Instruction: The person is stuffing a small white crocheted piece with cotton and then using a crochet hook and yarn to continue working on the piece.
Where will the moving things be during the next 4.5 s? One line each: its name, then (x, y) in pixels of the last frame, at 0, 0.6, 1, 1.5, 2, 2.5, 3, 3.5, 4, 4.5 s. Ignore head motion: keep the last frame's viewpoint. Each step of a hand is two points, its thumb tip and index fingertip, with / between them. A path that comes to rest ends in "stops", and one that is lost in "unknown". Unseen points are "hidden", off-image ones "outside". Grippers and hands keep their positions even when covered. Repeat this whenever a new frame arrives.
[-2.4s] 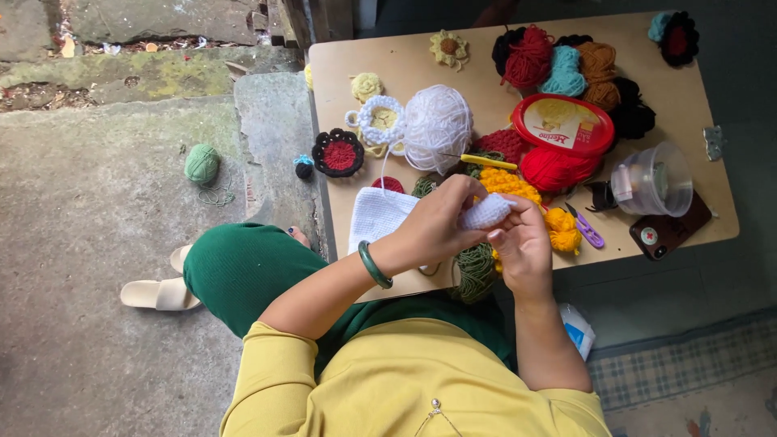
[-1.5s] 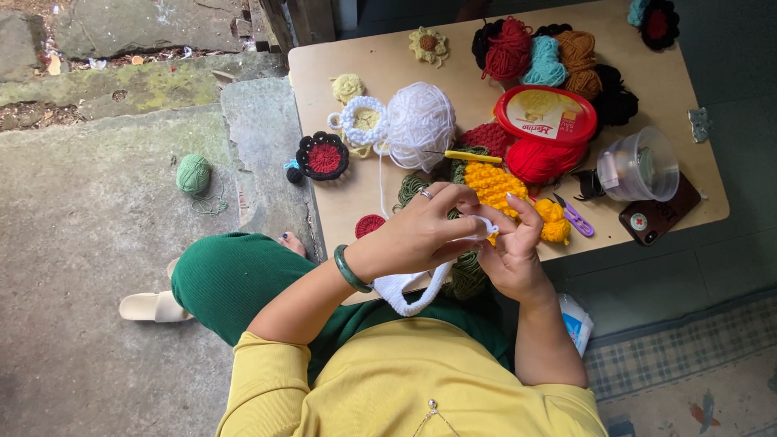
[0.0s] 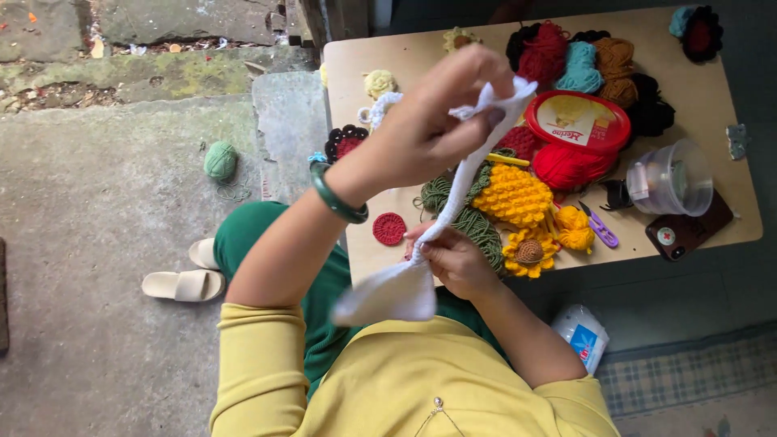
white crocheted piece with long neck: (415, 267) (434, 266) stops
small golden-yellow yarn ball: (573, 228) (573, 228) (573, 228) (573, 228) (573, 228) (573, 228) (578, 229) (628, 214) (526, 179) (529, 185)
left hand: (491, 109)/(505, 100) (502, 168)/(505, 167) (502, 180)/(510, 180) (496, 227)/(514, 187) (502, 224)/(517, 206) (508, 188)/(515, 157) (510, 173)/(517, 139) (534, 217)/(545, 173) (518, 180)/(531, 144) (521, 202)/(536, 147)
right hand: (422, 246)/(411, 234) (508, 221)/(529, 187) (558, 199)/(585, 165) (519, 228)/(536, 214) (500, 233)/(520, 219) (680, 244)/(760, 238) (560, 244)/(615, 214) (631, 233)/(677, 210) (530, 212)/(589, 190) (551, 206)/(562, 191)

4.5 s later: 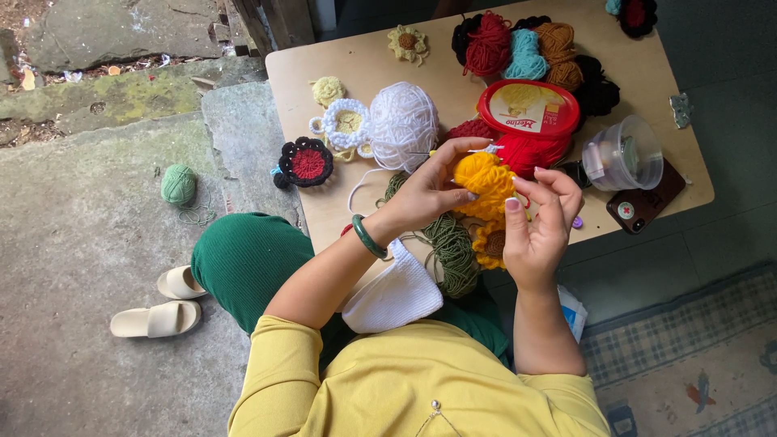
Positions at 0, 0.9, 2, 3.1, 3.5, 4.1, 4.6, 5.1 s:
small golden-yellow yarn ball: (484, 178) (489, 192) (476, 187) (513, 246) (522, 190) (511, 137) stops
left hand: (479, 197)/(486, 140) (485, 199)/(475, 198) (455, 153)/(446, 127) (514, 254)/(524, 227) (518, 202)/(524, 183) (583, 198)/(622, 159) (547, 218)/(546, 220) (513, 200)/(519, 193)
right hand: (507, 198)/(515, 183) (517, 207)/(516, 213) (514, 228)/(527, 223) (618, 223)/(616, 227) outside/(755, 338) (601, 182)/(598, 161) (556, 213)/(564, 208) (519, 215)/(524, 217)

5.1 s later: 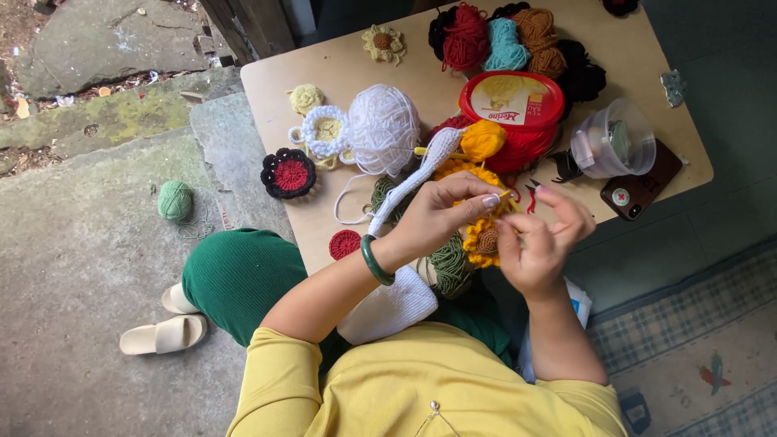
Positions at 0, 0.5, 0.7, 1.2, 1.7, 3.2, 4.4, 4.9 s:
left hand: (495, 201)/(502, 194) (494, 222)/(497, 220) (483, 209)/(489, 208) (476, 214)/(483, 208) (478, 209)/(487, 208) (470, 216)/(470, 213) (470, 219)/(474, 201) (477, 212)/(481, 208)
right hand: (504, 216)/(509, 218) (510, 206)/(503, 197) (497, 210)/(493, 195) (492, 213)/(496, 215) (496, 220)/(500, 217) (485, 212)/(489, 214) (489, 211)/(492, 211) (484, 220)/(488, 217)

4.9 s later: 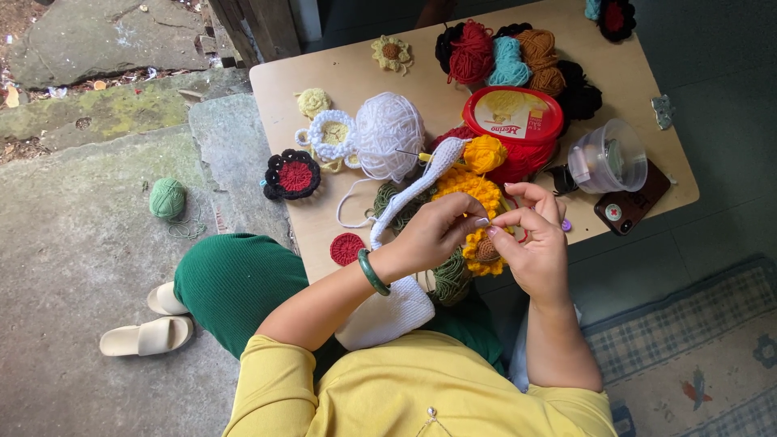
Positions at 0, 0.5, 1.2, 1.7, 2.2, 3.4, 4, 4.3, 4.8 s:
left hand: (482, 220)/(486, 217) (483, 214)/(483, 218) (479, 206)/(480, 215) (479, 206)/(480, 206) (481, 211)/(490, 189) (477, 212)/(479, 189) (490, 230)/(480, 218) (484, 226)/(483, 223) (480, 230)/(481, 229)
right hand: (488, 228)/(491, 226) (502, 223)/(504, 219) (503, 215)/(506, 215) (500, 207)/(498, 215) (512, 207)/(509, 215) (475, 239)/(480, 241) (493, 232)/(491, 239) (494, 228)/(493, 238) (501, 235)/(500, 242)

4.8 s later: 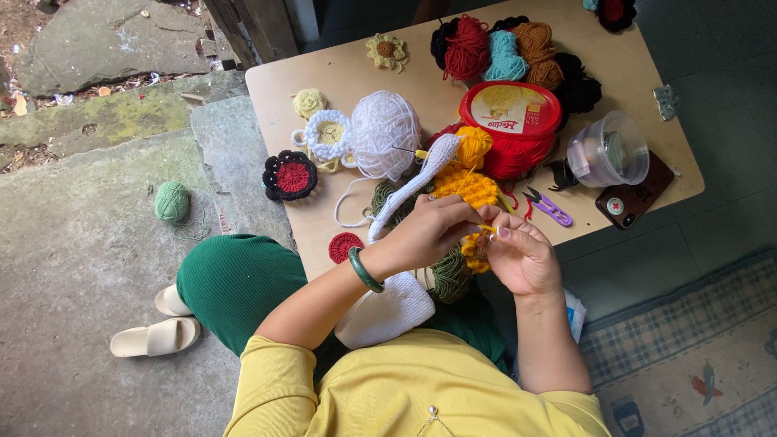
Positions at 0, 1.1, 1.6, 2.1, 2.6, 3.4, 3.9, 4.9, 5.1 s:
white crocheted piece with long neck: (391, 301) (391, 301) (391, 301) (391, 301) (391, 301) (391, 301) (391, 301) (377, 281) (377, 280)
left hand: (477, 227)/(478, 226) (469, 200)/(475, 208) (475, 205)/(480, 202) (481, 216)/(486, 209) (476, 212)/(480, 208) (476, 208)/(479, 204) (458, 171)/(461, 158) (429, 109)/(435, 106) (438, 115)/(443, 111)
right hand: (499, 232)/(499, 238) (504, 219)/(488, 225) (494, 223)/(492, 230) (498, 219)/(492, 221) (472, 222)/(475, 224) (465, 220)/(466, 224) (456, 210)/(460, 207) (450, 160)/(458, 168) (448, 159)/(456, 163)

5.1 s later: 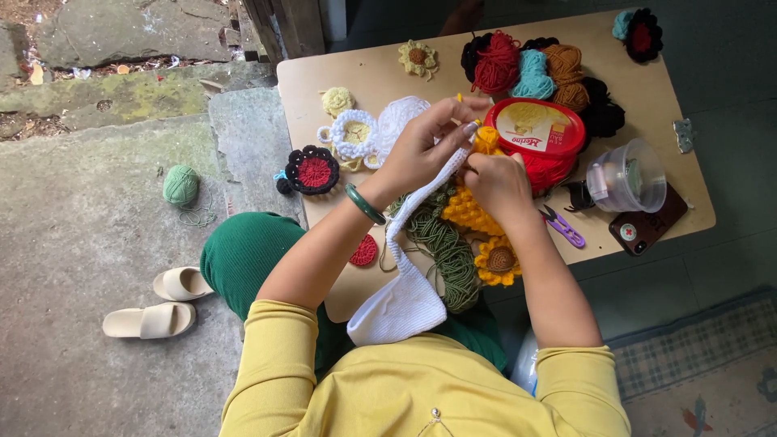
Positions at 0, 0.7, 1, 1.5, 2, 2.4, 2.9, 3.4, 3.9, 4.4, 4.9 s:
yellow-handled crochet hook: hidden (520, 178) (536, 209) (507, 173) (483, 207) (499, 229) (502, 242) (503, 241) (538, 217) (510, 226) (518, 226)
left hand: (474, 126)/(479, 124) (478, 131)/(482, 129) (478, 130)/(480, 132) (484, 141)/(492, 141) (474, 175)/(481, 184) (470, 160)/(476, 155) (480, 190)/(483, 183) (486, 201)/(493, 185) (483, 197)/(484, 176) (492, 206)/(491, 192) (495, 214)/(497, 200)
right hand: (468, 171)/(476, 175) (540, 193)/(548, 178) (514, 212)/(509, 197) (467, 172)/(475, 161) (447, 209)/(460, 173) (472, 214)/(488, 185) (472, 224)/(496, 198) (476, 222)/(506, 196) (537, 225)/(535, 218) (515, 229)/(514, 190) (527, 235)/(509, 195)

